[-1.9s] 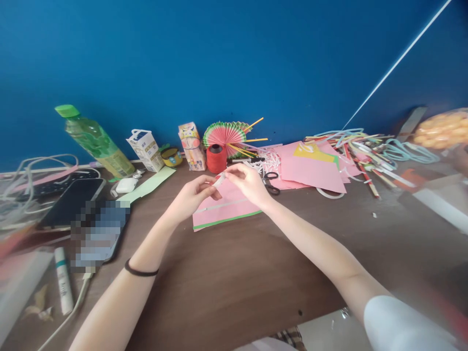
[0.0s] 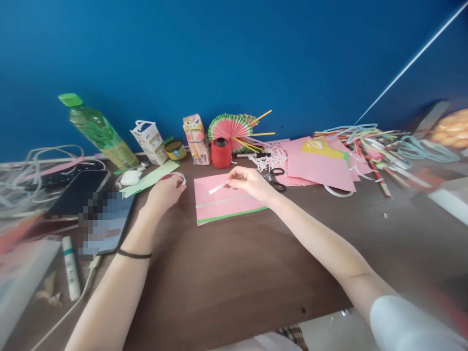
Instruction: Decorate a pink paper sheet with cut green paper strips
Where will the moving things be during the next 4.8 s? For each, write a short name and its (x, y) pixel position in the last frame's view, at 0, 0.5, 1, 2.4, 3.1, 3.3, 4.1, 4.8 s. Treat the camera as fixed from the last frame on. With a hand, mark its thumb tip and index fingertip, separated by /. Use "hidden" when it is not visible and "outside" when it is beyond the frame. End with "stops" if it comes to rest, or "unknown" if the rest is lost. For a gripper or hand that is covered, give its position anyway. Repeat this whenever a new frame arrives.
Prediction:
short white piece of tape: (217, 188) (219, 187) (219, 187) (228, 193) (232, 190) (231, 189) (230, 191) (229, 192)
left hand: (184, 187)/(182, 190) (202, 198)/(204, 199) (202, 206)/(205, 207) (230, 202)/(231, 197) (231, 198)/(229, 196) stops
right hand: (227, 183)/(228, 183) (228, 183)/(230, 183) (228, 183)/(231, 182) (230, 199)/(237, 185) stops

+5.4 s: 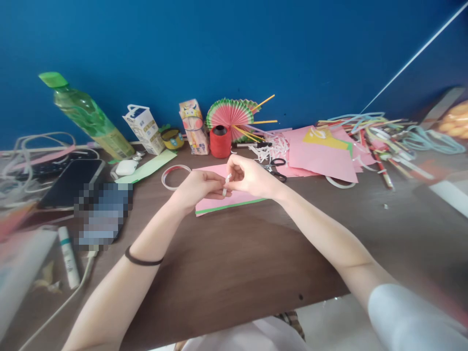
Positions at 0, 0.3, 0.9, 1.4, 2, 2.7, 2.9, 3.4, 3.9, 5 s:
pale green paper strip: (225, 191) (225, 191) (226, 190) (226, 188) (227, 185) (229, 184) (229, 184) (231, 183) (231, 182) (219, 181)
left hand: (228, 186)/(228, 185) (229, 185)/(227, 184) (229, 181)/(228, 183) (228, 180)/(228, 181) (232, 183)/(231, 179) (233, 189)/(229, 166) (233, 190)/(228, 165) (233, 189)/(232, 167) (232, 188)/(233, 171) (217, 186)/(215, 186)
right hand: (226, 188)/(233, 176) (225, 187)/(232, 176) (226, 186)/(233, 176) (227, 185)/(233, 174) (227, 182)/(233, 173) (228, 174)/(234, 174) (231, 174)/(234, 173) (231, 172)/(237, 171) (229, 172)/(237, 167) (228, 189)/(225, 185)

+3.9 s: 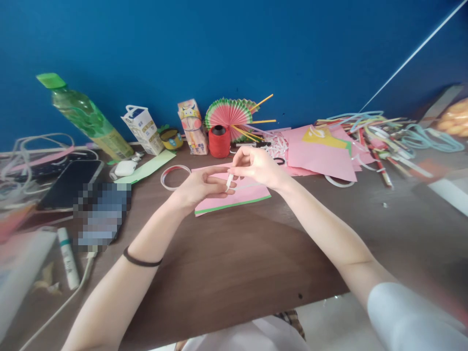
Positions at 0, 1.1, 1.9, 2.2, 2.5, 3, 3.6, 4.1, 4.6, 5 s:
pale green paper strip: (230, 181) (218, 181) (213, 184) (212, 185) (212, 185) (213, 183) (225, 182) stops
short white piece of tape: (230, 179) (218, 181) hidden hidden hidden hidden hidden hidden hidden hidden
left hand: (231, 188)/(232, 171) (215, 186)/(214, 186) (208, 192)/(208, 187) (211, 194)/(209, 189) (212, 193)/(209, 189) (209, 186)/(204, 185) (216, 186)/(217, 184) (220, 188)/(223, 189) stops
right hand: (228, 172)/(236, 167) (227, 188)/(224, 185) (225, 193)/(224, 189) (225, 192)/(225, 193) (221, 194)/(220, 191) (225, 192)/(221, 188) (235, 182)/(228, 180) (229, 182)/(228, 180) (232, 179)/(234, 179) (225, 181)/(227, 183)

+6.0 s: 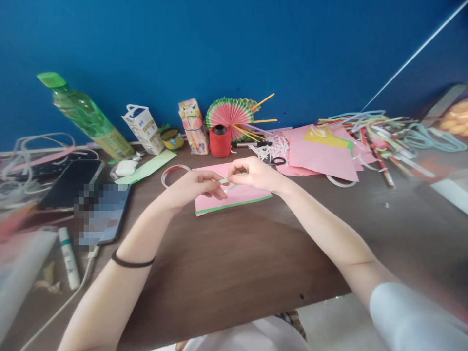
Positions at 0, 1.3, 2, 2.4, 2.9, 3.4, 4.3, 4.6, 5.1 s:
white tape roll: (175, 175) (175, 175) (175, 175) (175, 175) (175, 175) (175, 175) (175, 175) (179, 177) (179, 162)
pale green paper strip: (224, 181) (224, 181) (222, 183) (221, 182) (227, 184) (220, 188) (218, 189) stops
left hand: (224, 185)/(225, 188) (223, 185)/(223, 188) (219, 187)/(218, 193) (210, 185)/(210, 193) (212, 187)/(211, 195) (220, 190)/(219, 197) (192, 178)/(193, 179) (188, 187)/(181, 190) (183, 167)/(181, 167)
right hand: (229, 180)/(230, 183) (228, 182)/(227, 185) (231, 185)/(227, 183) (244, 182)/(242, 185) (253, 168)/(247, 170) (224, 188)/(224, 193) (236, 190)/(235, 194) (231, 191)/(230, 193) (231, 169)/(225, 166)

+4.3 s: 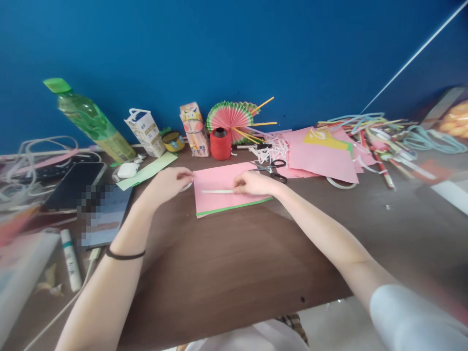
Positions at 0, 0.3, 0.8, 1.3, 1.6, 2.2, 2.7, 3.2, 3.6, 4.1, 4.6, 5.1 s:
white tape roll: (181, 180) (181, 179) (181, 165) (209, 172) (208, 169) (201, 166) (190, 162) (187, 164) (185, 165) (196, 179) (198, 181) (200, 181)
black-handled scissors: (272, 169) (272, 169) (272, 169) (272, 169) (272, 169) (272, 169) (271, 170) (257, 169) (254, 167) (248, 179) stops
left hand: (194, 180)/(194, 181) (189, 189)/(183, 192) (185, 170)/(182, 169) (218, 176)/(215, 171) (214, 175)/(213, 169) (204, 170)/(202, 169) (196, 167)/(193, 165) (196, 169)/(195, 165) (195, 169)/(194, 165) (210, 181)/(210, 179) (211, 183)/(214, 180) (212, 183)/(214, 181)
right hand: (236, 192)/(236, 196) (231, 193)/(231, 195) (231, 171)/(226, 168) (226, 177)/(211, 163) (227, 178)/(212, 170) (246, 156)/(246, 155) (278, 169)/(269, 165) (254, 166)/(245, 165) (255, 181)/(244, 171) (256, 193)/(246, 190) (253, 196)/(241, 191) (257, 196)/(243, 191)

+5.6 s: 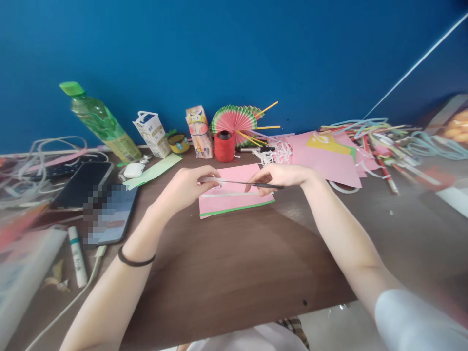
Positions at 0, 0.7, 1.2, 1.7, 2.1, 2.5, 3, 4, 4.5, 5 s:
white tape roll: (209, 180) (209, 181) (209, 181) (209, 181) (209, 181) (210, 177) (219, 180) (223, 174) (222, 173) (225, 177)
black-handled scissors: (252, 183) (249, 184) (248, 184) (248, 184) (248, 184) (250, 178) (273, 170) stops
left hand: (217, 183)/(218, 182) (216, 184)/(218, 181) (217, 183)/(217, 181) (219, 183)/(218, 182) (217, 183)/(219, 181) (214, 182)/(216, 174) (219, 180)/(220, 170) (235, 188)/(223, 182) (238, 188)/(224, 182) (228, 183)/(225, 175)
right hand: (259, 198)/(245, 193) (257, 199)/(243, 191) (256, 199)/(243, 191) (256, 199)/(246, 193) (258, 199)/(242, 191) (252, 194)/(246, 185) (275, 174)/(271, 165) (227, 179)/(231, 179) (226, 179)/(237, 179) (228, 176)/(232, 178)

